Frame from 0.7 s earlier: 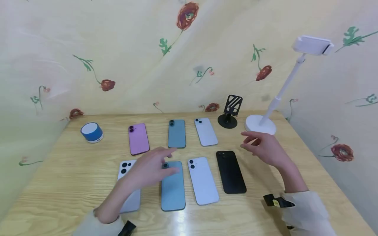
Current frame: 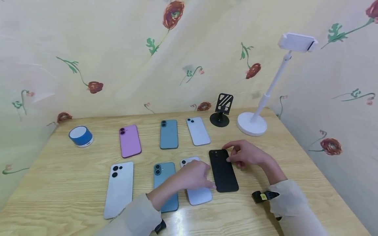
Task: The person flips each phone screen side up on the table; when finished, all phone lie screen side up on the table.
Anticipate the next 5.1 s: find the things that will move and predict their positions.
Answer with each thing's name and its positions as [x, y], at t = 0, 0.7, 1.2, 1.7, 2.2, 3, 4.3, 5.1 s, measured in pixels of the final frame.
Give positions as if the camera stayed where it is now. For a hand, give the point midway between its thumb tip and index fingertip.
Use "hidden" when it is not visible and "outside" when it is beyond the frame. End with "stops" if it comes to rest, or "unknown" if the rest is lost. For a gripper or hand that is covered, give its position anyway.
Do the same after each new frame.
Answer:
black phone: [223, 170] [225, 169] [227, 170] [229, 169] [230, 168] [231, 167] [227, 167] [221, 166]
left hand: [218, 182] [221, 181] [224, 176] [226, 174] [227, 174] [236, 172] [237, 162] [224, 159]
right hand: [231, 154] [239, 157] [244, 154] [246, 153] [248, 153] [247, 152] [237, 154] [236, 156]

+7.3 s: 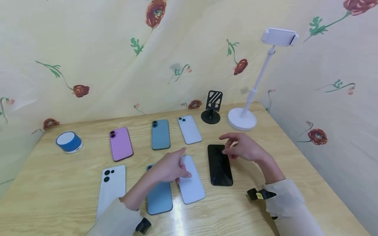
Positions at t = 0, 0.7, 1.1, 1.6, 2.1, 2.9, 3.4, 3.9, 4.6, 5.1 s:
white phone with two vertical lenses: [190, 180] [189, 178] [191, 178] [191, 177] [191, 177] [193, 175] [195, 175] [194, 174] stops
left hand: [194, 162] [184, 176] [188, 178] [191, 182] [191, 182] [194, 183] [200, 173] [203, 168] [202, 167] [200, 163]
right hand: [227, 145] [200, 158] [199, 160] [200, 159] [201, 158] [204, 156] [205, 155] [203, 154] [201, 154] [198, 157]

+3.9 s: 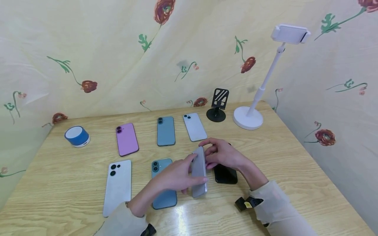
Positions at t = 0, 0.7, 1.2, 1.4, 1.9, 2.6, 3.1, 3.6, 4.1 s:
left hand: [208, 166] [207, 164] [205, 161] [205, 161] [201, 161] [194, 162] [193, 164] [192, 169] [192, 170]
right hand: [208, 152] [206, 152] [203, 154] [202, 155] [201, 157] [201, 158] [203, 157] stops

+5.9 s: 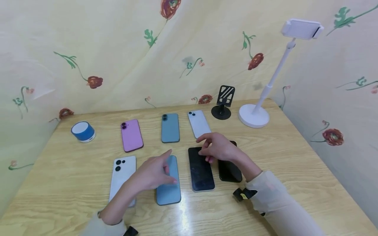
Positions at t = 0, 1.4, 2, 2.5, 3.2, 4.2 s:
teal phone: [168, 182] [168, 178] [168, 179] [168, 173] [169, 176] [169, 172]
left hand: [180, 165] [167, 186] [167, 184] [168, 180] [170, 184] [175, 182]
right hand: [204, 148] [181, 158] [181, 158] [180, 151] [180, 154] [176, 151]

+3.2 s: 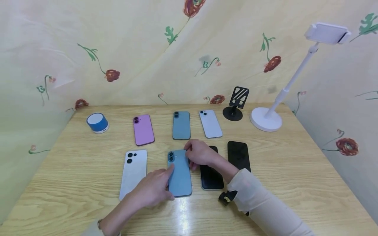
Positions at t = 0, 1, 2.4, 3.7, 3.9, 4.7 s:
left hand: [180, 181] [184, 179] [190, 174] [188, 159] [185, 157] [178, 162]

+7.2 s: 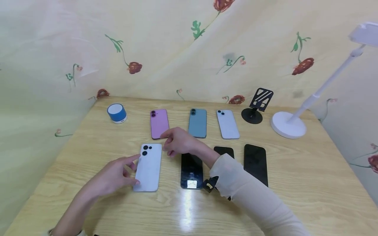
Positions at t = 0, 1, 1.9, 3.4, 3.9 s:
large white phone with three lenses: [148, 167] [148, 167] [152, 167] [155, 163] [154, 162]
left hand: [146, 169] [145, 176] [150, 176] [164, 161] [163, 156]

